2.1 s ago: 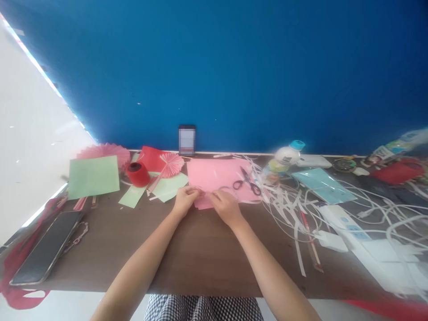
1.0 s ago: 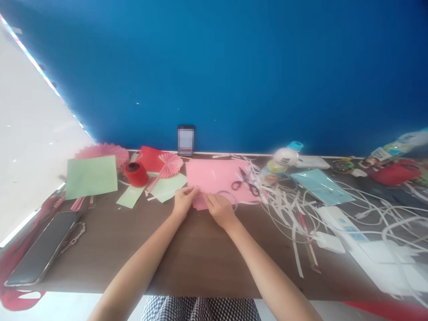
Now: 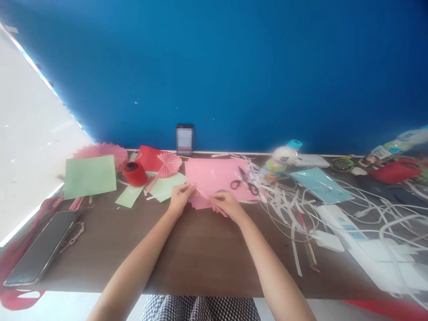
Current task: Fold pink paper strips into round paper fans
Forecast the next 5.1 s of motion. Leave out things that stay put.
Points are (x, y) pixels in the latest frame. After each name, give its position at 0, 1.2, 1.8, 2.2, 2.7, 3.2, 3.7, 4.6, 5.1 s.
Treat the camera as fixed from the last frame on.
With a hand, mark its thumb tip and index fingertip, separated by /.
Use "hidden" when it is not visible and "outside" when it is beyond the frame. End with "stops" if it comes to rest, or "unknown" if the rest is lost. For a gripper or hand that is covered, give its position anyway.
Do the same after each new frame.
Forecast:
left hand: (195, 185)/(197, 185) (201, 190)/(199, 183) (200, 191)/(198, 185) (199, 189)/(200, 187) (195, 185)/(196, 185) (193, 184)/(193, 184) (195, 184)/(197, 184) (194, 183)/(200, 185) (182, 177)/(188, 177)
right hand: (210, 198)/(207, 203) (213, 195)/(209, 192) (213, 197)/(203, 194) (213, 199)/(202, 196) (208, 197)/(206, 187) (213, 192)/(211, 189) (211, 196)/(207, 196) (209, 195)/(210, 206) (213, 192)/(208, 197)

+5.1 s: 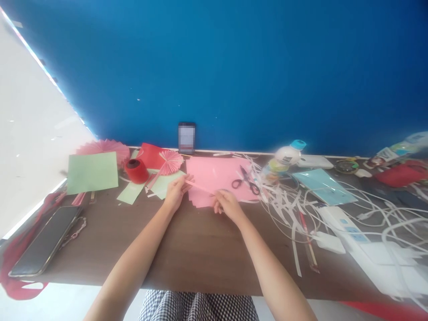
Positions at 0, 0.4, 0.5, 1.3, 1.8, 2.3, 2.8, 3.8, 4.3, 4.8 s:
rolled pink paper stick: (201, 188) (202, 187) (201, 182) (200, 173) hidden hidden hidden hidden hidden hidden
thin tape roll: hidden (224, 201) (224, 201) (214, 189) (213, 189) (210, 191) (211, 188) (201, 188) (203, 188) (204, 184)
left hand: (184, 175)/(189, 175) (184, 175)/(189, 175) (181, 175)/(186, 174) (190, 182)/(193, 178) (202, 191)/(206, 186) (207, 197)/(213, 191) (208, 197)/(213, 193) (202, 191)/(205, 192) (202, 190)/(203, 193) (195, 184)/(195, 190)
right hand: (214, 191)/(209, 196) (224, 185)/(216, 192) (236, 183)/(225, 187) (226, 185)/(223, 187) (226, 184)/(221, 185) (212, 195)/(209, 193) (218, 190)/(217, 190) (219, 190)/(216, 192) (220, 193)/(215, 193) (223, 192)/(228, 181)

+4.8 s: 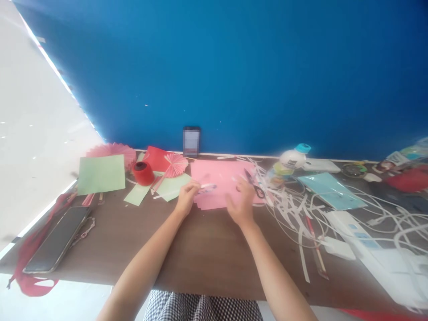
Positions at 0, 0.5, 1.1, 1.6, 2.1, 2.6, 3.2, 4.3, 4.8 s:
left hand: (198, 187)/(198, 194) (193, 181)/(193, 177) (201, 187)/(203, 184) (206, 191)/(209, 186) stops
right hand: (226, 195)/(231, 184) (246, 190)/(266, 174) (224, 192)/(225, 189) (215, 194)/(215, 195) stops

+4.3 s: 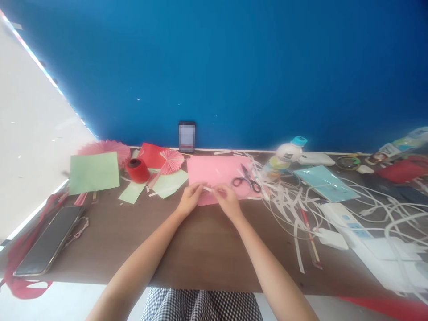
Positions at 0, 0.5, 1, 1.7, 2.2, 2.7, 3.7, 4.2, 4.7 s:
left hand: (203, 186)/(208, 184) (203, 187)/(207, 184) (203, 186)/(207, 185) (204, 187)/(206, 186) (204, 186)/(206, 185) (205, 187)/(202, 184) (205, 187)/(210, 188) (209, 190)/(215, 190) (209, 191)/(215, 191)

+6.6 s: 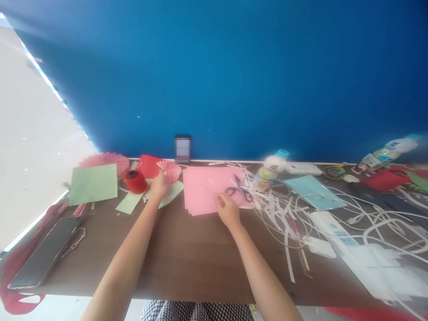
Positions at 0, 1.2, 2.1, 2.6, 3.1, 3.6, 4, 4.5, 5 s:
rolled pink paper stick: (213, 193) (212, 198) (212, 198) (206, 198) stops
small pleated pink paper fan: (169, 171) (198, 197) (193, 199) (191, 196) (190, 196) (190, 196) (192, 197) stops
left hand: (169, 181)/(165, 171) (193, 188)/(195, 185) (190, 191)/(178, 179) (186, 189)/(172, 178) (186, 188)/(173, 178) (186, 188)/(174, 178) (187, 189)/(175, 179) (189, 189)/(179, 180) (187, 189)/(184, 184)
right hand: (216, 198)/(214, 196) (210, 194)/(204, 196) (212, 201)/(206, 192) (216, 204)/(204, 194) stops

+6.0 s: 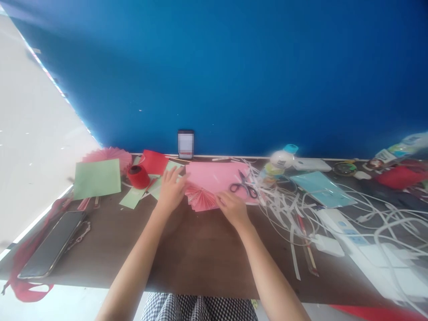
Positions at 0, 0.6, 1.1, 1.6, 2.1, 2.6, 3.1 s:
small pleated pink paper fan: (200, 197) (204, 201) (207, 202) (208, 204) (204, 198) (200, 201) (199, 201)
left hand: (186, 184)/(190, 175) (204, 195)/(203, 193) (207, 194)/(204, 195) (205, 191)/(204, 198) (187, 179)/(185, 185) (198, 172)/(201, 165) (209, 176)/(219, 162)
right hand: (219, 196)/(216, 198) (220, 197)/(217, 198) (220, 195)/(217, 194) (221, 195)/(216, 191) (225, 195)/(219, 192) (218, 200)/(209, 196) (218, 200)/(207, 194)

